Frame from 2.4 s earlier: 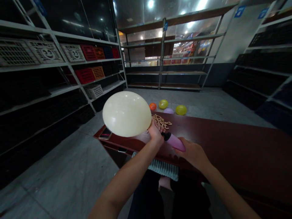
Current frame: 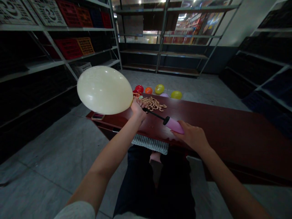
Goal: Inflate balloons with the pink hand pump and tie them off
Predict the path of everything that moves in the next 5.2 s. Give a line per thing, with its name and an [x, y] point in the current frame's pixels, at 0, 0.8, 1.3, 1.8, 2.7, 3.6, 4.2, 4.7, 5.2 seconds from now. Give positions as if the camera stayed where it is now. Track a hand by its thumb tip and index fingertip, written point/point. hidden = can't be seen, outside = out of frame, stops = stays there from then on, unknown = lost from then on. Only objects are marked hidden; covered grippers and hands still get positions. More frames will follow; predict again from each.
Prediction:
pale yellow balloon: [105, 91] [118, 96] [111, 76] [172, 86] [179, 83] [183, 79] [178, 68] [178, 79] [178, 80]
pink hand pump: [176, 127] [163, 124] [164, 127] [165, 122] stops
beige string piece: hidden hidden hidden hidden hidden hidden hidden [153, 100] [164, 88]
left hand: [136, 96]/[138, 104] [144, 100]/[144, 107] [131, 95]/[129, 102] unknown
right hand: [172, 130]/[178, 124] [157, 123]/[155, 114] [156, 125]/[153, 119] [156, 111]/[152, 103] [168, 102]/[164, 98] [176, 100]/[173, 97] [175, 92]/[173, 92] [181, 93]/[181, 93] [182, 93]/[181, 93]

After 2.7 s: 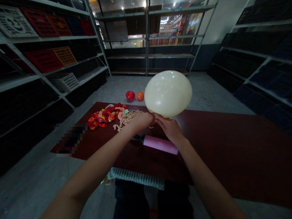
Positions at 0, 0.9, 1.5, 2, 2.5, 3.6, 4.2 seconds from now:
pale yellow balloon: [168, 94] [172, 88] [162, 77] [166, 88] [166, 89] [153, 90] [149, 84]
beige string piece: hidden hidden hidden [140, 115] [150, 103] [136, 86] [156, 91]
left hand: [156, 121]/[150, 122] [164, 114]/[163, 114] [162, 109]/[160, 108] [141, 121]/[141, 118] [148, 104]/[148, 105] [134, 78]/[136, 79] [161, 93]/[161, 91]
right hand: [157, 120]/[152, 113] [166, 115]/[163, 111] [163, 107]/[161, 107] [172, 105]/[172, 104] [173, 105]/[172, 103] [164, 94]/[163, 94] [158, 97]/[156, 96]

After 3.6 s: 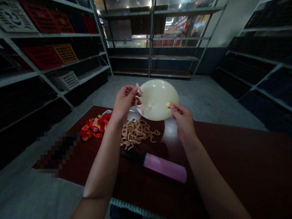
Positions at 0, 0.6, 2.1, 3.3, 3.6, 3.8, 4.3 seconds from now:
pale yellow balloon: [158, 100] [153, 94] [157, 95] [171, 95] [169, 99] [170, 95] [153, 102]
beige string piece: [138, 96] [162, 104] [169, 107] [163, 115] [167, 111] [171, 105] [176, 118]
left hand: [136, 86]/[138, 87] [168, 107]/[168, 103] [168, 107]/[171, 105] [165, 101]/[164, 102] [161, 98]/[159, 100] [163, 101]/[162, 103] [175, 119]/[180, 119]
right hand: [171, 106]/[169, 105] [163, 109]/[161, 108] [177, 103]/[169, 102] [158, 115]/[159, 113] [167, 111]/[165, 115] [179, 108]/[180, 113] [182, 106]/[183, 110]

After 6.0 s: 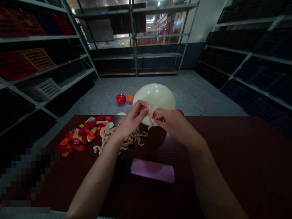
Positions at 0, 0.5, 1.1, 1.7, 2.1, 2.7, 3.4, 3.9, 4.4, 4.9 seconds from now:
pale yellow balloon: [154, 102] [157, 104] [156, 103] [156, 105] [156, 104] [157, 105] [159, 104] stops
beige string piece: [151, 117] [150, 116] [148, 112] [140, 109] [140, 105] [143, 109] [143, 109] [142, 104] [147, 105] [147, 104]
left hand: [149, 109]/[148, 109] [149, 113]/[148, 113] [148, 103]/[147, 104] [135, 94]/[141, 108] [150, 106]/[150, 102] [132, 93]/[142, 108] [145, 99]/[137, 106] [146, 102]/[141, 100] [145, 102]/[147, 101] [149, 103]/[141, 107]
right hand: [155, 120]/[153, 121] [156, 113]/[150, 112] [145, 116]/[144, 116] [144, 111]/[145, 113] [151, 107]/[151, 108] [146, 110]/[147, 112] [146, 110]/[147, 111] [151, 108]/[150, 109] [150, 109]/[149, 111] [149, 109]/[148, 112]

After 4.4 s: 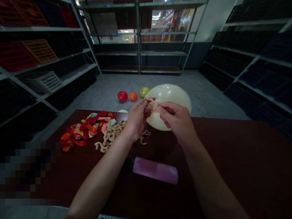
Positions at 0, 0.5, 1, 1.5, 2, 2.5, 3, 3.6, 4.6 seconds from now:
pale yellow balloon: [168, 102] [168, 102] [166, 98] [162, 91] [163, 92] [165, 98] [162, 95] [166, 84] [175, 85]
beige string piece: [152, 103] [153, 102] [159, 104] [160, 103] [161, 103] [158, 104] [161, 104] [161, 102] [146, 103]
left hand: [151, 101]/[153, 100] [155, 102]/[146, 106] [162, 107]/[163, 101] [162, 107]/[166, 101] [159, 105]/[161, 104] [158, 103]/[158, 107] [160, 105]/[160, 103] [160, 101]/[158, 104] [140, 89]/[143, 100]
right hand: [157, 108]/[155, 110] [155, 108]/[154, 111] [161, 104]/[159, 108] [164, 102]/[161, 105] [163, 103]/[159, 106] [162, 105]/[156, 105] [162, 103]/[161, 106] [161, 102]/[160, 108] [154, 113]/[155, 116]

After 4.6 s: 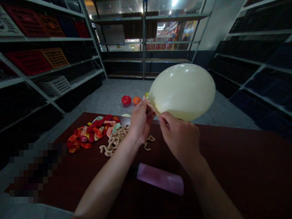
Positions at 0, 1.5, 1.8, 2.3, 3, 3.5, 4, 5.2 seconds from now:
pale yellow balloon: [182, 92] [178, 71] [173, 78] [168, 82] [175, 77] [177, 97] stops
pink hand pump: [156, 178] [156, 178] [156, 178] [156, 178] [156, 178] [156, 178] [151, 179] [153, 171]
beige string piece: [153, 108] [155, 108] [156, 108] [154, 108] [163, 98] hidden hidden hidden
left hand: [148, 95]/[151, 105] [145, 93]/[148, 105] [144, 93]/[148, 104] [144, 97]/[147, 104] [158, 88]/[162, 93] [149, 106]/[144, 97] [94, 140]/[93, 133] [84, 118]/[90, 117]
right hand: [161, 118]/[161, 122] [164, 116]/[162, 121] [166, 115]/[163, 120] [164, 115]/[162, 120] [191, 103]/[183, 108] [215, 108]/[203, 113] [151, 178]/[155, 158] [150, 177]/[156, 160]

